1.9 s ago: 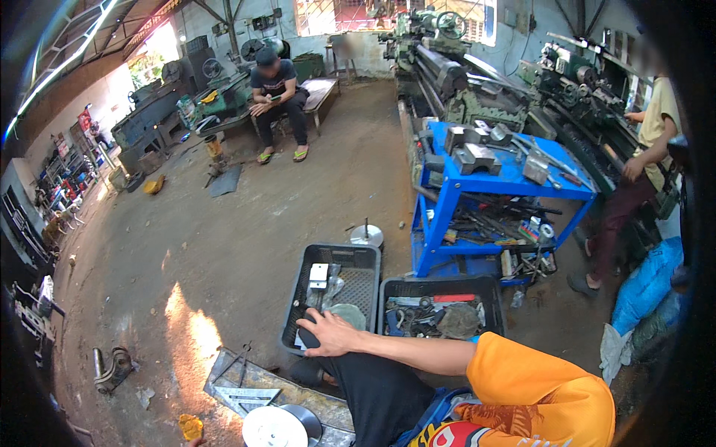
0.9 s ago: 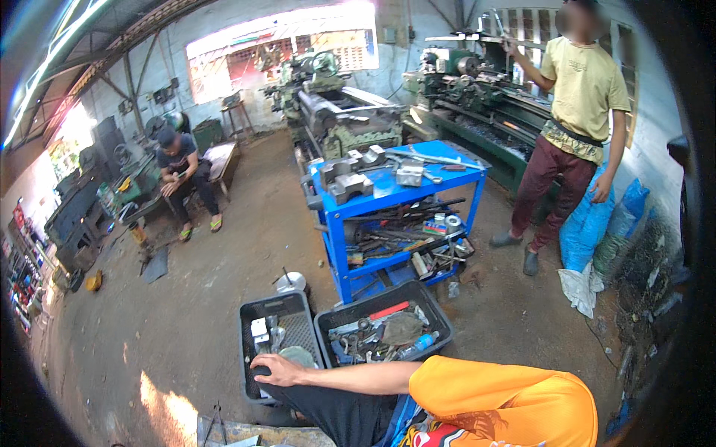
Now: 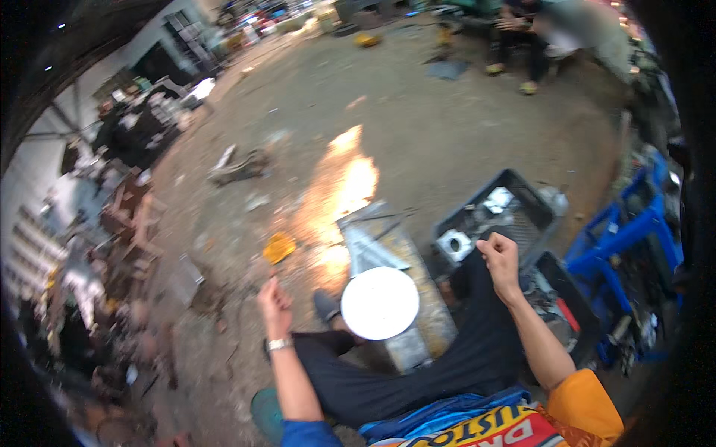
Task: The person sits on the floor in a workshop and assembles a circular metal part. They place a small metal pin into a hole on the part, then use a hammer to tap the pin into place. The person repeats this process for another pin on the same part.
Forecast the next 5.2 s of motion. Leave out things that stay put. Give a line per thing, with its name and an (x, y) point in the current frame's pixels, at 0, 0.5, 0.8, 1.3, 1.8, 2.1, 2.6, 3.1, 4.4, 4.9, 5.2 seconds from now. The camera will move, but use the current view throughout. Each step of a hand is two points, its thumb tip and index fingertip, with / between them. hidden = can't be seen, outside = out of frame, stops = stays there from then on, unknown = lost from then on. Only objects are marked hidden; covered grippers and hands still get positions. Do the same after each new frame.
small dark metal pin: (274, 299) (304, 281) (231, 280) hidden hidden hidden hidden hidden (278, 304) (272, 307) (271, 306)
left hand: (272, 280)/(276, 280) (264, 270)/(299, 250) (189, 277)/(226, 227) (262, 339)/(270, 332) (260, 328)/(261, 318) (258, 317)/(261, 307) (268, 307)/(274, 299) (267, 311)/(273, 302) (284, 302)/(287, 296) (280, 307)/(278, 298) (279, 309)/(276, 294)
right hand: (477, 240)/(485, 255) (364, 303)/(324, 290) (380, 390)/(290, 301) (434, 200)/(432, 184) (440, 238)/(439, 223) (430, 244)/(432, 232) (421, 247)/(424, 238) (427, 250)/(429, 238) (503, 247)/(507, 264) (494, 252)/(491, 254) (499, 260)/(497, 264)

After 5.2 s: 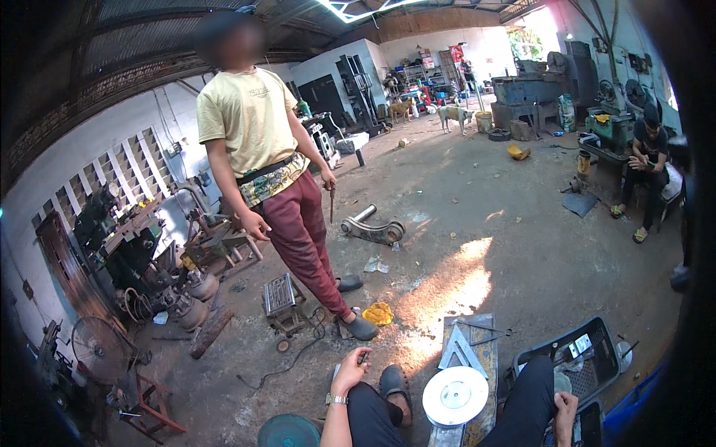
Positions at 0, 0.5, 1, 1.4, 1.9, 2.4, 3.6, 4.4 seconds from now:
left hand: (365, 365)/(371, 352) (366, 363)/(373, 350) (360, 362)/(365, 348) (364, 362)/(358, 344) (366, 365)/(359, 345) (373, 369)/(367, 349) (361, 367)/(360, 356) (357, 369)/(362, 358)
right hand: (559, 395)/(555, 399) (550, 387)/(550, 382) (556, 382)/(552, 386) (550, 385)/(552, 381) (555, 385)/(551, 392) (557, 384)/(551, 391) (555, 383)/(554, 387) (551, 359)/(547, 360)

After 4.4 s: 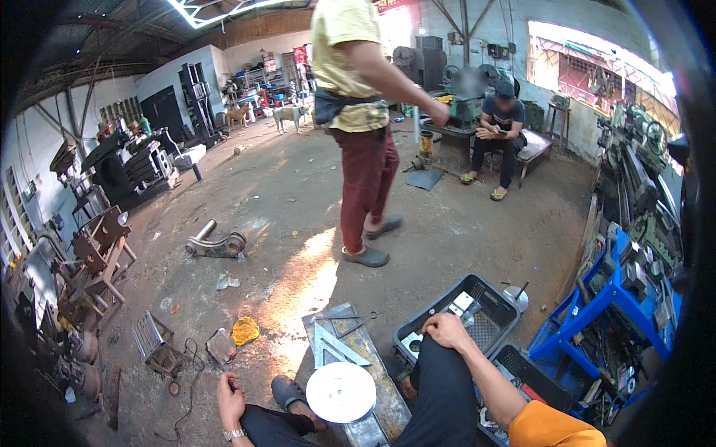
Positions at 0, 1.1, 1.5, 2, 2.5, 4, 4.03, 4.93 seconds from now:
small dark metal pin: (233, 384) (243, 379) (260, 370) (265, 368) (262, 368) (263, 377) (264, 377) (254, 375)
left hand: (237, 393)/(236, 381) (253, 384)/(245, 368) (267, 374)/(261, 358) (274, 370)/(271, 358) (268, 366)/(267, 358) (261, 389)/(256, 382) (264, 387)/(259, 381) (263, 377)/(261, 371)
right hand: (430, 329)/(426, 330) (427, 329)/(427, 329) (432, 330)/(432, 330) (431, 330)/(431, 328) (428, 330)/(429, 329) (410, 334)/(410, 333) stops

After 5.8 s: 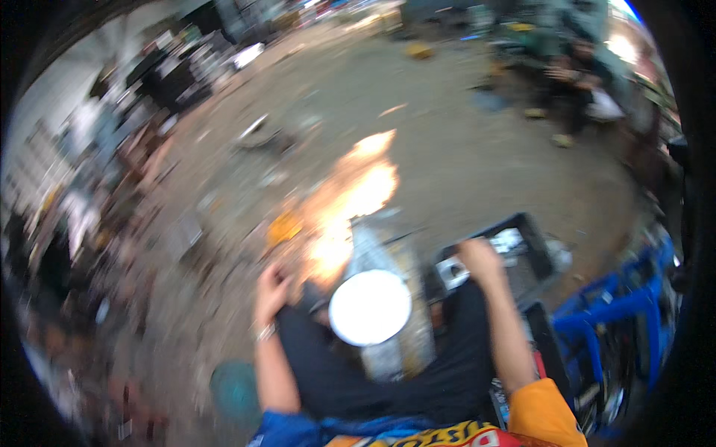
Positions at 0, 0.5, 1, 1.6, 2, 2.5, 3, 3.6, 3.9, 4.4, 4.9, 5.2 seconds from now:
small dark metal pin: (279, 277) (241, 263) (259, 247) (260, 253) (264, 254) (275, 258) (277, 267) (298, 296) (302, 289) (296, 305) (292, 294) (280, 292)
left hand: (289, 280)/(285, 276) (238, 269)/(238, 241) (267, 241)/(266, 231) (269, 245)/(268, 239) (276, 250)/(272, 246) (285, 252)/(281, 250) (287, 262)/(286, 258) (306, 299)/(306, 290) (311, 294)/(310, 287) (308, 308)/(302, 303) (302, 300)/(297, 295) (292, 297)/(286, 291)
right hand: (461, 261)/(464, 256) (449, 265)/(455, 260) (447, 266)/(453, 261) (438, 266)/(445, 261) (439, 266)/(444, 261) (439, 265)/(445, 261) (450, 254)/(453, 253) (487, 391)/(487, 391) (483, 380)/(482, 380) (478, 383)/(477, 387) (493, 348)/(493, 350) (491, 340)/(492, 342)

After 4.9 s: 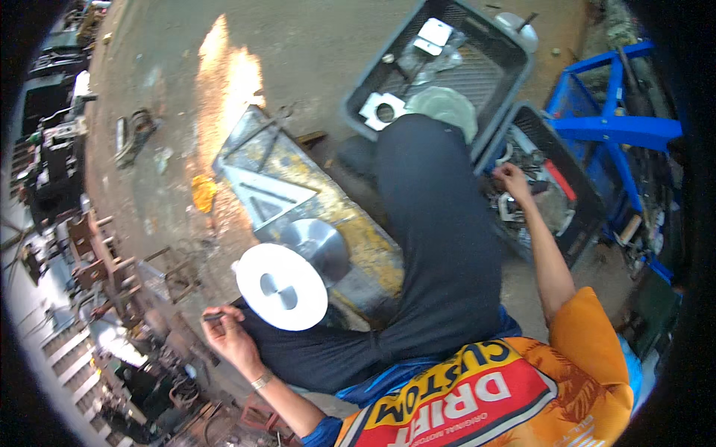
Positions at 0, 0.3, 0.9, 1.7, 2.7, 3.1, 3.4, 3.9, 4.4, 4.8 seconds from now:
small dark metal pin: (213, 317) (209, 314) (197, 321) (212, 327) (212, 326) (213, 317) (215, 324) (215, 329) (210, 325) (209, 327)
steel-headed hammer: (399, 69) (399, 69) (399, 69) (430, 72) (521, 171) hidden (634, 315) (614, 303) (432, 238) (420, 243)
left hand: (225, 314)/(219, 310) (222, 307)/(215, 305) (210, 314)/(205, 313) (220, 321)/(215, 319) (219, 319)/(216, 316) (218, 309)/(216, 307) (221, 317)/(217, 314) stops
right hand: (495, 174)/(496, 175) (487, 168)/(488, 169) (460, 91)/(461, 86) (441, 61)/(451, 62) (543, 159)/(555, 166) unknown

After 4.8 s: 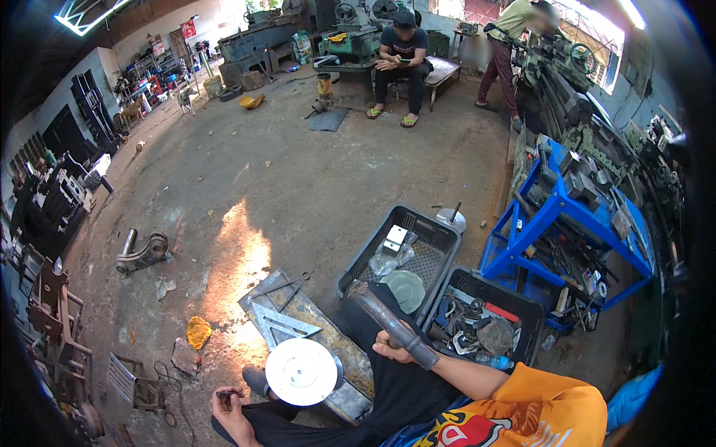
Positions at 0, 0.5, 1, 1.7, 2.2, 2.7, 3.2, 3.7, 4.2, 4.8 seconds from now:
small dark metal pin: (225, 397) (221, 398) (216, 393) (187, 349) (203, 362) (193, 351) (200, 346) (195, 351) (191, 352) (188, 360)
steel-headed hammer: (395, 329) (405, 310) (427, 291) (442, 282) (445, 280) (445, 281) (439, 287) stops
left hand: (236, 394)/(234, 390) (231, 395)/(228, 392) (220, 388)/(218, 386) (190, 352)/(185, 342) (187, 358)/(194, 341) (175, 344)/(185, 322) (176, 334)/(185, 311) (175, 343)/(181, 323) (172, 345)/(177, 327) (171, 352)/(172, 336)
right hand: (372, 348)/(391, 351) (378, 336)/(396, 345) (396, 327)/(409, 335) (416, 313)/(428, 322) (418, 312)/(430, 320) (417, 313)/(430, 321) (412, 317)/(427, 324) stops

